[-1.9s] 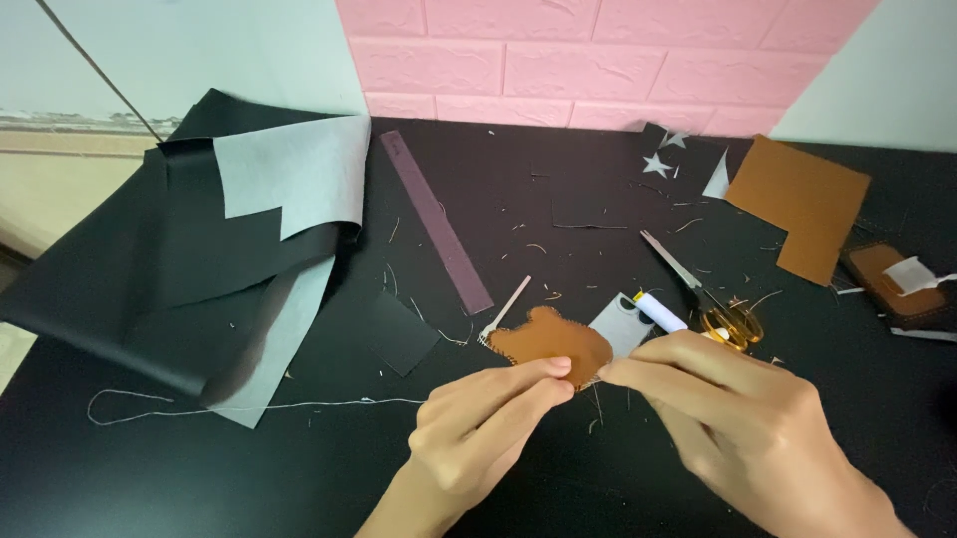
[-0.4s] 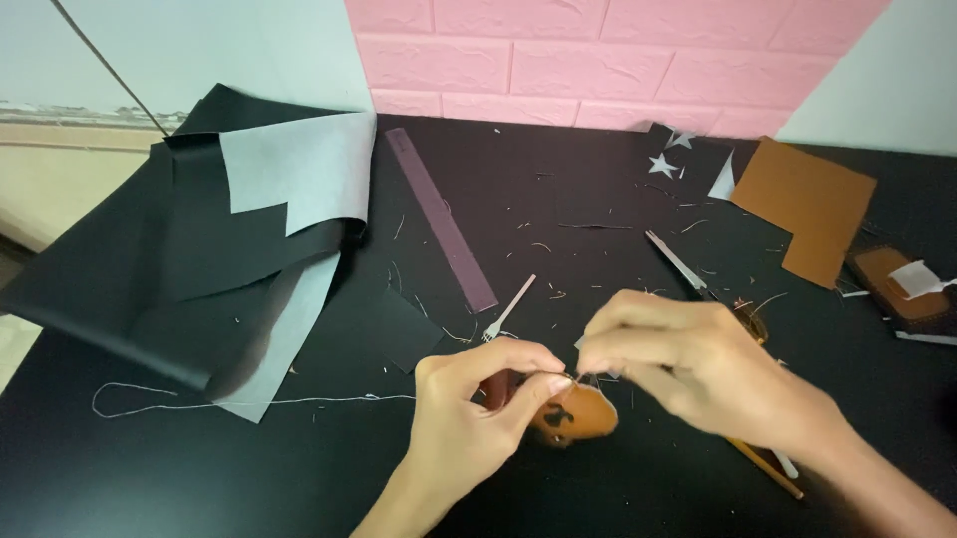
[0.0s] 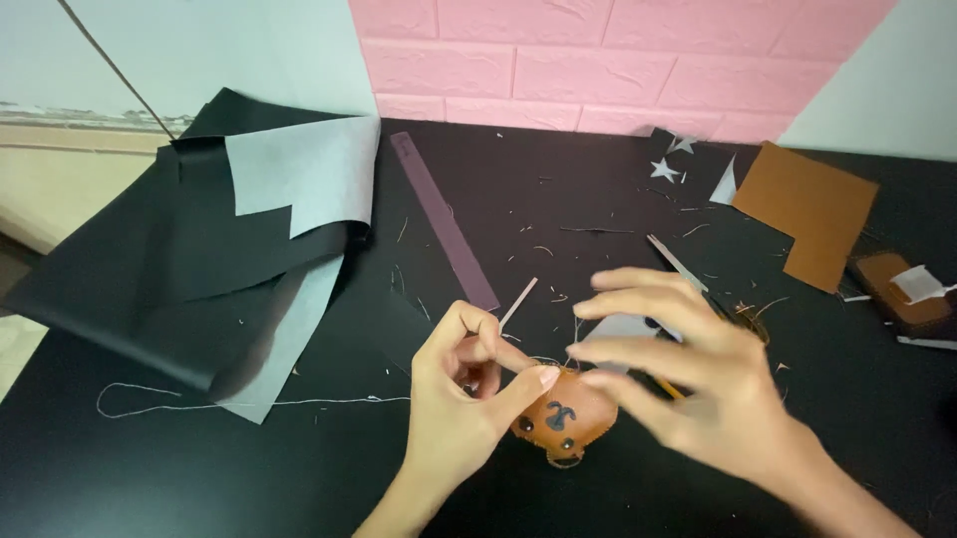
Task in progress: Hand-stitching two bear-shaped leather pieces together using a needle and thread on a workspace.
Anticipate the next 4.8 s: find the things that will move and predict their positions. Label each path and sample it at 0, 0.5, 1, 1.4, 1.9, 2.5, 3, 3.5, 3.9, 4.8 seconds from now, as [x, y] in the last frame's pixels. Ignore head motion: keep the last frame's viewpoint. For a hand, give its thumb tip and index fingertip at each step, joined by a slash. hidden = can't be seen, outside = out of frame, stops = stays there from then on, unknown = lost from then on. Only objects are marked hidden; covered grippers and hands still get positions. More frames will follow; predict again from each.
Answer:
brown leather bear head: [565, 412] [562, 420] [562, 384] [561, 374] [570, 397] [583, 432] [574, 367] [567, 343] stops
sewing needle with thread: [576, 335] [568, 377] hidden hidden hidden [652, 339] [612, 349] [607, 378] stops
left hand: [554, 362]/[496, 360] [560, 364]/[497, 358] [545, 345]/[485, 356] [549, 352]/[506, 369] [571, 376]/[567, 352] [586, 401]/[586, 385] [569, 380]/[572, 376] stops
right hand: [586, 373]/[577, 357] [575, 400]/[568, 397] [565, 529]/[546, 502] [635, 437]/[626, 448] [710, 340]/[713, 370] [682, 293]/[664, 289] [638, 350]/[625, 353] [646, 372]/[628, 374] stops

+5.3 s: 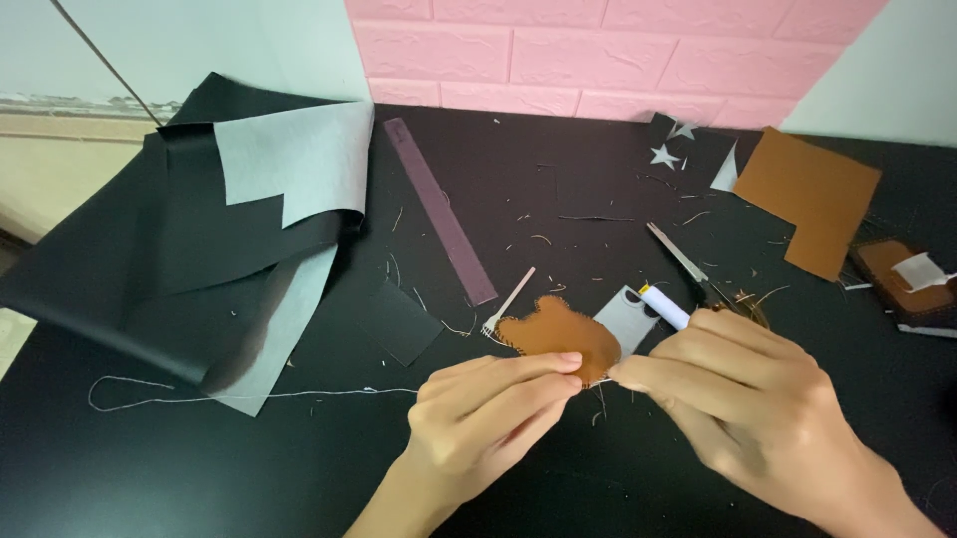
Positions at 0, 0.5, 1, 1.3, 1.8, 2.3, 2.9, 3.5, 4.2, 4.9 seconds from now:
brown leather bear head: [559, 339] [552, 359] [561, 387] [573, 409] [580, 414] [578, 407] [576, 393] [576, 352] [561, 305] [577, 376]
sewing needle with thread: [601, 381] [596, 382] [578, 366] [586, 369] [577, 336] [578, 398] [569, 483] [597, 482] [588, 499] [581, 472]
left hand: [576, 379]/[570, 383] [570, 374]/[567, 380] [550, 361]/[559, 374] [563, 377]/[566, 373] [562, 367]/[560, 363] [563, 362]/[561, 357] [558, 352]/[553, 351] [550, 351]/[549, 344] [558, 346]/[557, 360] [563, 349]/[564, 342]
right hand: [647, 364]/[624, 380] [651, 346]/[624, 385] [606, 352]/[581, 355] [604, 352]/[595, 364] [623, 357]/[616, 330] [603, 420]/[577, 429] [607, 509]/[568, 457] outside [601, 506]/[584, 492] [598, 468]/[583, 456]

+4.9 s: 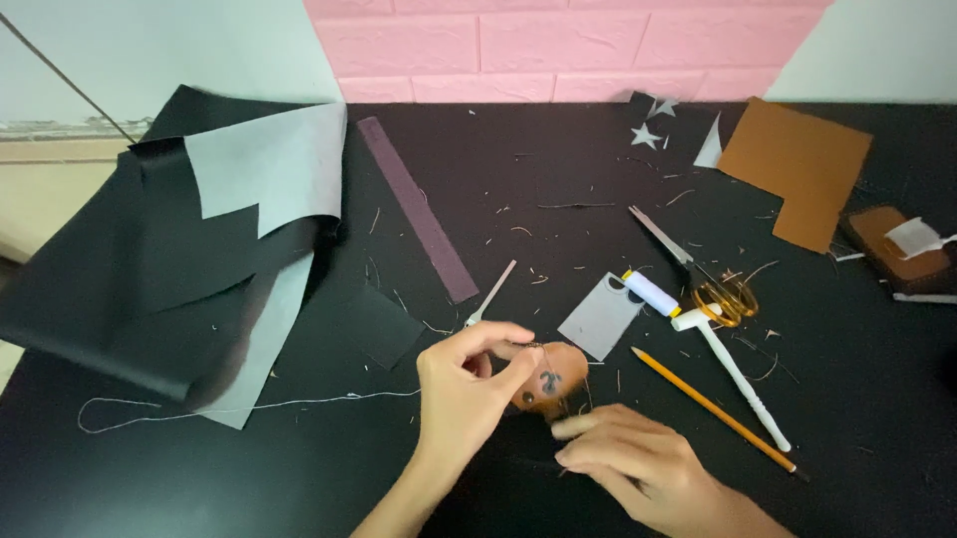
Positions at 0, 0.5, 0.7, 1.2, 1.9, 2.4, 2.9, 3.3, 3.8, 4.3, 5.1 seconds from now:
brown leather bear head: [547, 377] [552, 410] [572, 392] [557, 413] [550, 422] [557, 430] [555, 432] [554, 431] [551, 434] [551, 434] [577, 419]
sewing needle with thread: [565, 469] [589, 483] [589, 483] [589, 483] [589, 483] [589, 483] [589, 475] [588, 473] [596, 433] [519, 295] [519, 295]
scissors with amber handles: [695, 269] [695, 269] [700, 268] [732, 265] [691, 477] [695, 489] [690, 476] [686, 470] [728, 454] [795, 373] [790, 371]
left hand: [536, 348]/[537, 341] [563, 369]/[564, 353] [593, 400]/[566, 366] [543, 393]/[566, 378] [567, 382]/[565, 385] [569, 407]/[585, 402] [564, 403]/[566, 408] [549, 406]/[560, 409] [557, 367]/[567, 367] [506, 308]/[491, 274] [567, 410]/[566, 406]
right hand: [576, 467]/[558, 457] [734, 363]/[728, 328] [736, 308]/[736, 281] [751, 315]/[739, 265] outside/[688, 471] outside/[703, 473] [710, 526]/[696, 458] [712, 507]/[694, 455] [743, 509]/[733, 440] [818, 422]/[826, 380] [594, 440]/[578, 417]

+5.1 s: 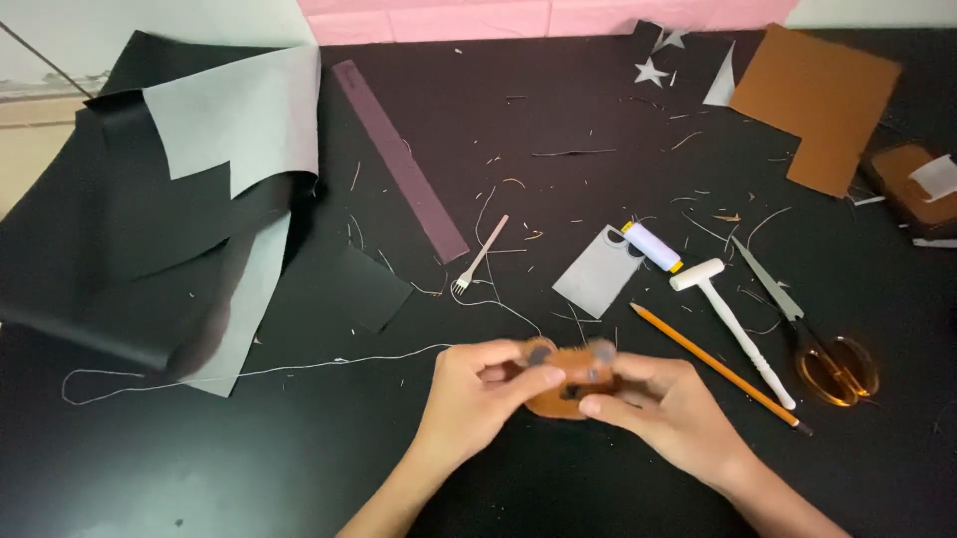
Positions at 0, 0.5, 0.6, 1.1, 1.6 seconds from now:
left hand: [556, 372]/[556, 367] [592, 410]/[568, 383] [580, 401]/[544, 408] [558, 380]/[551, 334] [562, 375]/[561, 353]
right hand: [585, 401]/[569, 377] [594, 377]/[590, 347] [590, 382]/[580, 357] [605, 370]/[593, 370] [586, 372]/[586, 384]

